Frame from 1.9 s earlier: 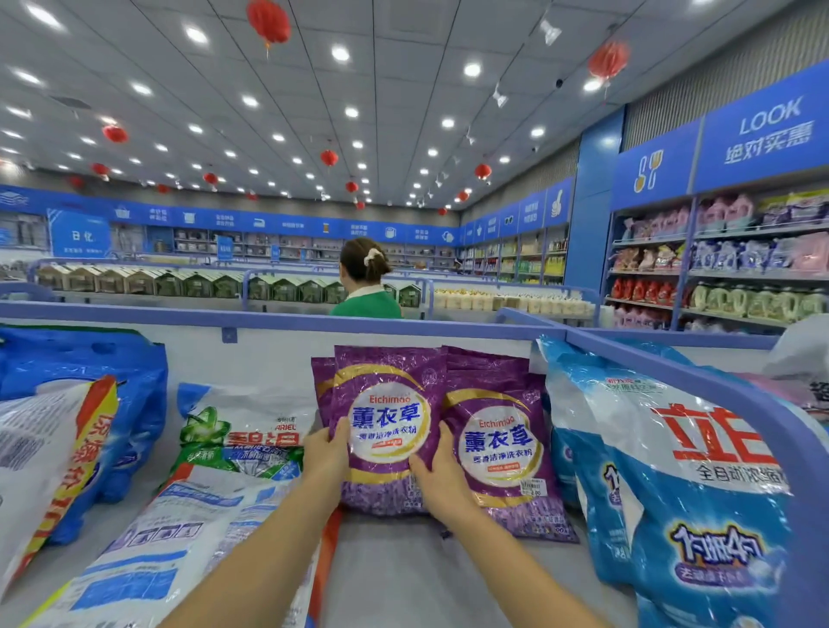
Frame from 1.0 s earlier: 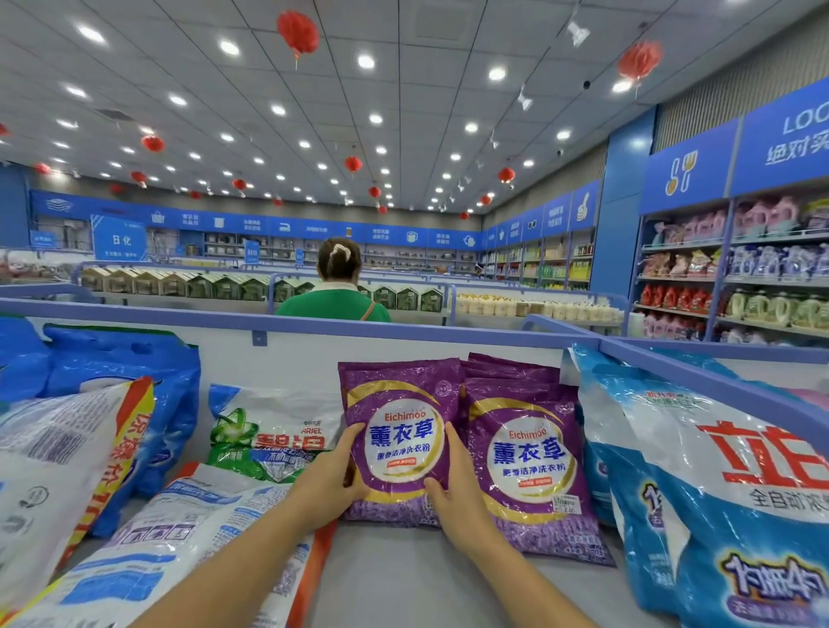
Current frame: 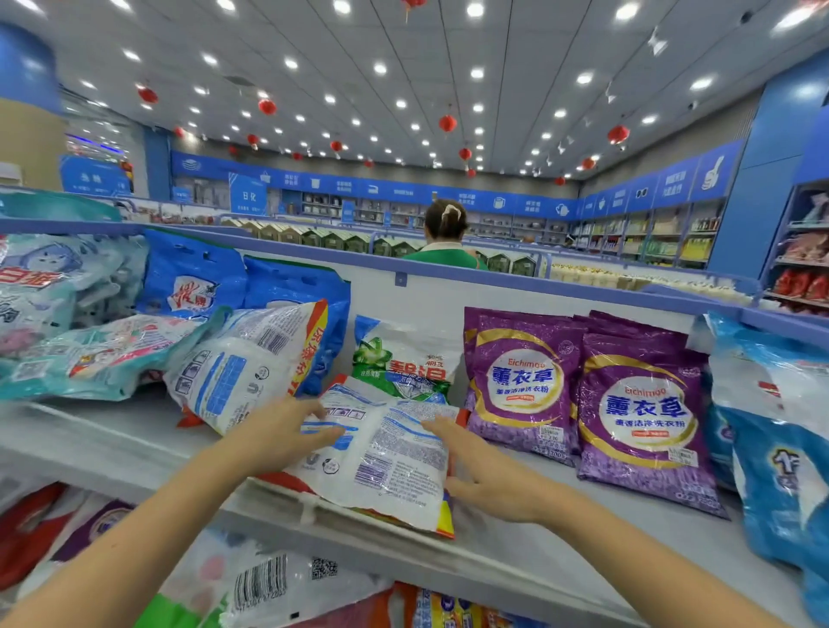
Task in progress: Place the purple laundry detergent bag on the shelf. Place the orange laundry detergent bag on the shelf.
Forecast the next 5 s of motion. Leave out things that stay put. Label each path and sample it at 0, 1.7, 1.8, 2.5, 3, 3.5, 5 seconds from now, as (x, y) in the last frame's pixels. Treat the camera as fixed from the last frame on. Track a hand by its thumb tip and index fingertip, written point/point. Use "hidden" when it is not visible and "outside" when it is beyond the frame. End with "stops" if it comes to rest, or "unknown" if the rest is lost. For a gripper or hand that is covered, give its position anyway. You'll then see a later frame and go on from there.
orange OMO detergent bag: (373, 451) (444, 436) (452, 441) (518, 426) (554, 418) (553, 403) outside
left hand: (343, 425)/(328, 413) (442, 313)/(446, 334) (430, 306)/(439, 324) unknown
right hand: (438, 469)/(427, 417) (427, 462)/(422, 390) (463, 452)/(455, 378) unknown

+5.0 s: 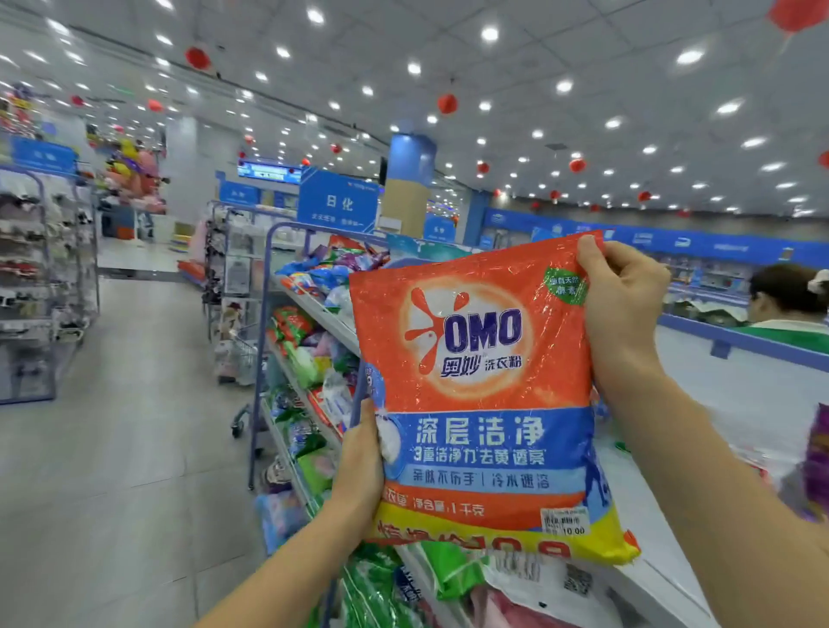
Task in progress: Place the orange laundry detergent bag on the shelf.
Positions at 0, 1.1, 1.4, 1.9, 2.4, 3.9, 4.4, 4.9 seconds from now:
orange OMO detergent bag: (482, 401) (185, 269) (193, 252) (233, 230) (298, 221) hidden hidden hidden
left hand: (371, 384)/(398, 427) (156, 299)/(167, 299) unknown
right hand: (583, 232)/(564, 268) (235, 210)/(226, 216) (230, 202)/(225, 210) (241, 231)/(260, 238) (303, 223)/(316, 229) unknown

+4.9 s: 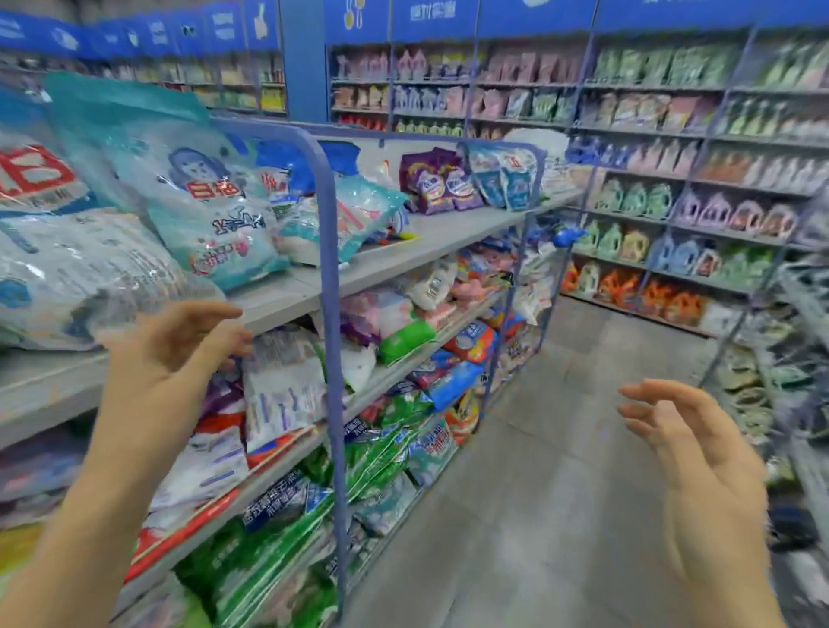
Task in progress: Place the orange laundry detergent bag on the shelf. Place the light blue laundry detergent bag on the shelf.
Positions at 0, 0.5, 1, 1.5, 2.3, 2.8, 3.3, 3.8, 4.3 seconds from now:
light blue White Cat detergent bag: (347, 216) (347, 216) (347, 216) (341, 221) (336, 193) (341, 184) (353, 184) (353, 183) (343, 184)

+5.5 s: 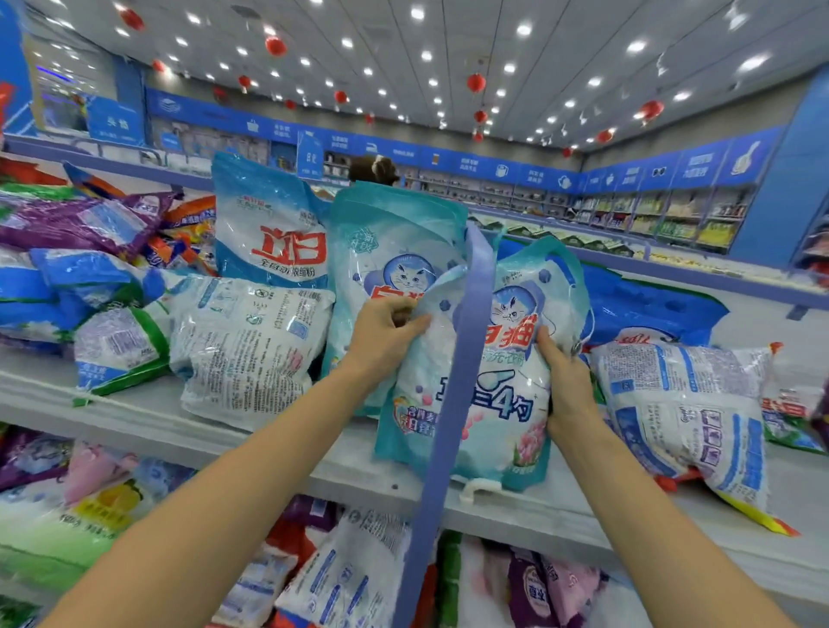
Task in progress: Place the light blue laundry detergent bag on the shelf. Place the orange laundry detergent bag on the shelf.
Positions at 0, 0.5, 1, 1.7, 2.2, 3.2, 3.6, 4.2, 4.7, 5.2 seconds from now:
light blue White Cat detergent bag: (490, 363) (416, 353) (401, 346) (395, 342) (388, 341) stops
orange OMO detergent bag: (686, 414) (686, 414) (686, 414) (686, 414) (686, 414) (702, 429) (752, 406) (678, 416) (619, 393) (616, 382)
left hand: (427, 320)/(434, 322) (362, 297)/(367, 311) (341, 267)/(338, 296) (333, 268)/(339, 282) (342, 274)/(337, 252) (657, 410)/(630, 370) (695, 409)/(658, 413) (767, 346)/(677, 317) (620, 308)/(599, 307) (614, 292)/(620, 298)

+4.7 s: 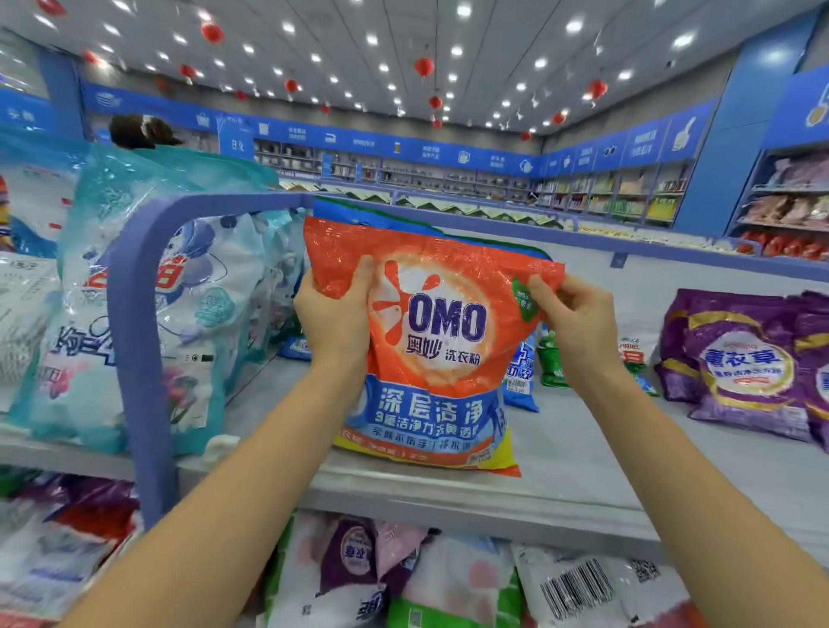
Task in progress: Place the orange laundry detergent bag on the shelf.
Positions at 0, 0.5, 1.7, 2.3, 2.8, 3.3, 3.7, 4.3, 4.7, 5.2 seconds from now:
orange OMO detergent bag: (431, 347) (428, 334) (425, 337) (456, 305) (194, 289) outside outside outside outside outside
left hand: (367, 252)/(354, 254) (354, 235)/(357, 241) (383, 409)/(374, 376) (388, 350)/(378, 328) outside unknown
right hand: (529, 271)/(515, 282) (537, 252)/(530, 245) (535, 245)/(530, 240) (581, 185)/(573, 191) (281, 70)/(242, 91) unknown

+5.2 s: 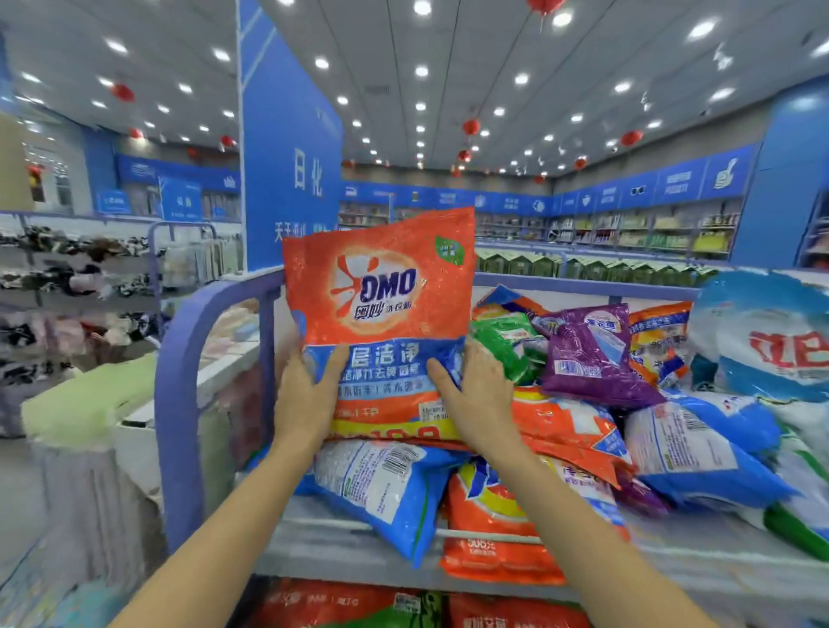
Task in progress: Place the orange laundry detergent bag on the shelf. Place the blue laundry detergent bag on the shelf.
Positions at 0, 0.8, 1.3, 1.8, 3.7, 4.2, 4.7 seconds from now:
orange OMO detergent bag: (382, 324) (368, 329) (376, 292) stops
left hand: (351, 339)/(330, 345) (415, 369)/(383, 325) (559, 385)/(530, 325) outside outside outside outside
right hand: (426, 354)/(453, 353) (428, 387)/(448, 333) (640, 462)/(648, 405) outside unknown

